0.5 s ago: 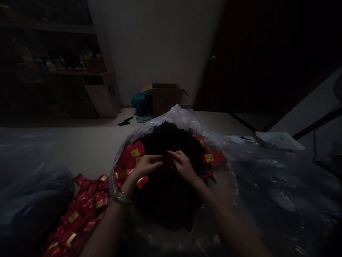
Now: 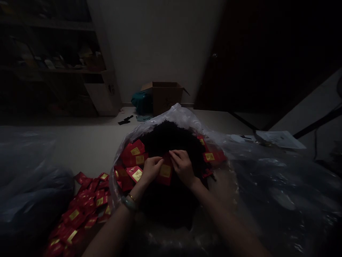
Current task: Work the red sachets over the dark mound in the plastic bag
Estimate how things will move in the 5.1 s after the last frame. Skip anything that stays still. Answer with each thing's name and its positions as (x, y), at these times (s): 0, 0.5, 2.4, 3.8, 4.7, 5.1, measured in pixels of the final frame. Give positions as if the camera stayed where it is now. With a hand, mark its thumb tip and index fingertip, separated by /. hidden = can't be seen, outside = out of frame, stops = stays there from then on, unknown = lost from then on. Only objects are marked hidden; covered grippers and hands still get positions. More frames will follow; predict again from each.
red sachet with gold label: (166, 169) (167, 162) (164, 161) (156, 159) (157, 159) (159, 163)
left hand: (165, 159)/(167, 162) (165, 162)/(168, 160) (161, 168)/(163, 157) (157, 165)/(155, 155) (159, 167)/(158, 155) (160, 169)/(160, 157)
right hand: (172, 157)/(166, 151) (169, 160)/(170, 163) (175, 149)/(165, 162) (173, 178)/(165, 171) (173, 158)/(171, 152) (176, 149)/(169, 145)

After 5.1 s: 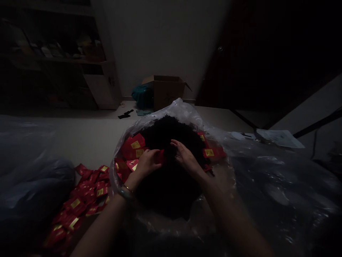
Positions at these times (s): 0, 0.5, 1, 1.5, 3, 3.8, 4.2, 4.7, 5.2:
red sachet with gold label: (159, 157) (155, 153) (154, 153) (154, 154) (163, 158) (165, 159) (164, 160) stops
left hand: (160, 163)/(160, 151) (159, 158)/(156, 147) (158, 158)/(156, 147) (156, 160)/(156, 148) (165, 163)/(162, 153) (159, 159)/(165, 158) (160, 164)/(161, 161) stops
right hand: (177, 144)/(169, 140) (167, 157)/(166, 159) (161, 183)/(154, 175) (172, 158)/(170, 154) (167, 156)/(164, 154) (169, 154)/(167, 155) (167, 169)/(167, 170) (166, 164)/(167, 166) (168, 163)/(166, 164)

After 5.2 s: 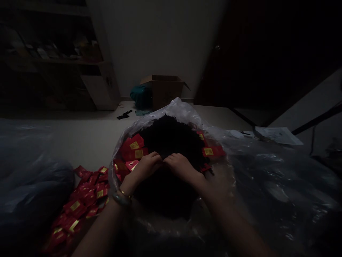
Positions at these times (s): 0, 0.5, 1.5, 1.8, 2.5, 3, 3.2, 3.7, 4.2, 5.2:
red sachet with gold label: (162, 163) (163, 162) (152, 159) (154, 160) (163, 159) (162, 160) (162, 159) (162, 159) (161, 160) (164, 161)
left hand: (160, 163)/(161, 164) (161, 160)/(160, 158) (154, 160)/(150, 162) (155, 163)/(152, 162) (164, 165)/(165, 162) (161, 164)/(163, 164) (161, 164)/(162, 165) (160, 163)/(162, 162) (161, 162)/(162, 163) (162, 157)/(161, 148)
right hand: (167, 164)/(166, 164) (167, 160)/(166, 157) (172, 174)/(164, 158) (174, 175)/(166, 171) (168, 157)/(166, 145) (169, 157)/(164, 157) (171, 152)/(169, 152) (170, 155)/(166, 155) (162, 170)/(161, 158) (167, 156)/(167, 157)

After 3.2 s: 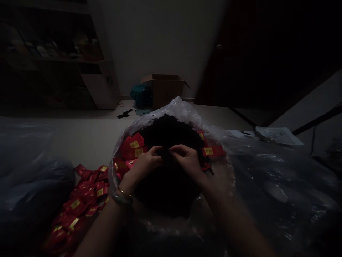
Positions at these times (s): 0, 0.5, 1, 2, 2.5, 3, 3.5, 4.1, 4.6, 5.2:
red sachet with gold label: (162, 158) (162, 158) (161, 159) (164, 160) (163, 160) (164, 156) (168, 162) (166, 165) (163, 160) (160, 159)
left hand: (161, 163)/(162, 164) (160, 163)/(162, 162) (162, 162)/(162, 162) (162, 156)/(161, 147) (171, 164)/(169, 159) (172, 166)/(169, 160) (174, 172)/(171, 168) (172, 155)/(172, 160) (172, 159)/(169, 156) (168, 156)/(166, 154)
right hand: (171, 151)/(169, 151) (170, 154)/(166, 154) (162, 169)/(161, 157) (167, 155)/(167, 156) (169, 153)/(171, 155) (169, 154)/(168, 147) (171, 162)/(172, 166) (170, 154)/(170, 154) (175, 152)/(177, 149) (178, 166)/(177, 160)

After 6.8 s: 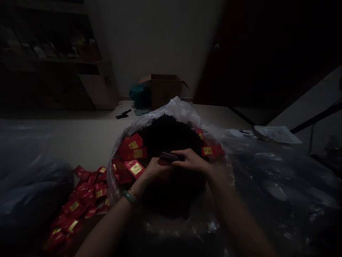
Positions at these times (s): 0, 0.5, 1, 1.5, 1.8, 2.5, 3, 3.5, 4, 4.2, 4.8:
red sachet with gold label: (164, 168) (164, 168) (165, 170) (163, 169) (164, 167) (167, 171) (171, 147) hidden hidden hidden hidden
red sachet with gold label: (137, 153) (137, 153) (137, 153) (137, 153) (137, 153) (137, 153) (137, 153) (135, 148) (168, 152) (167, 152) (167, 158)
black handheld heat sealer: (169, 156) (168, 156) (169, 154) (176, 146) (179, 154) (178, 157) (177, 159) hidden hidden hidden hidden
left hand: (175, 167)/(173, 163) (173, 166)/(171, 161) (167, 159)/(168, 160) (169, 160)/(168, 155) (165, 153)/(166, 156) (166, 154)/(169, 155) (142, 154)/(145, 145) (144, 141)/(144, 140) (164, 160)/(165, 155) (167, 157)/(164, 165) (170, 158)/(169, 165)
right hand: (172, 164)/(167, 154) (171, 160)/(166, 155) (171, 160)/(167, 154) (175, 152)/(174, 146) (175, 156)/(175, 152) (169, 154)/(170, 160) (179, 142)/(181, 141) (168, 150)/(168, 148) (173, 148)/(172, 141) (172, 150)/(170, 139) (175, 147)/(171, 143)

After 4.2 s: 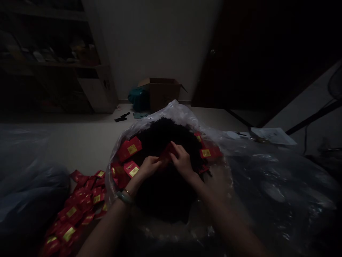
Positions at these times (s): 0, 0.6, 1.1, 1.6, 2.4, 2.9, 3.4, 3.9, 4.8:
red sachet with gold label: (166, 155) (166, 161) (165, 162) (165, 160) (165, 157) (162, 160) (162, 159) stops
left hand: (165, 160)/(163, 168) (169, 161)/(168, 167) (167, 159)/(168, 165) (165, 159)/(165, 166) (159, 155)/(162, 153) (161, 156)/(162, 156) (161, 156)/(161, 158) (163, 160)/(165, 151) (162, 163)/(162, 155)
right hand: (170, 153)/(168, 142) (173, 150)/(170, 146) (169, 152)/(167, 153) (168, 155)/(166, 148) (169, 155)/(168, 158) (164, 163)/(161, 165) (165, 161)/(160, 163) (161, 158)/(160, 166) unknown

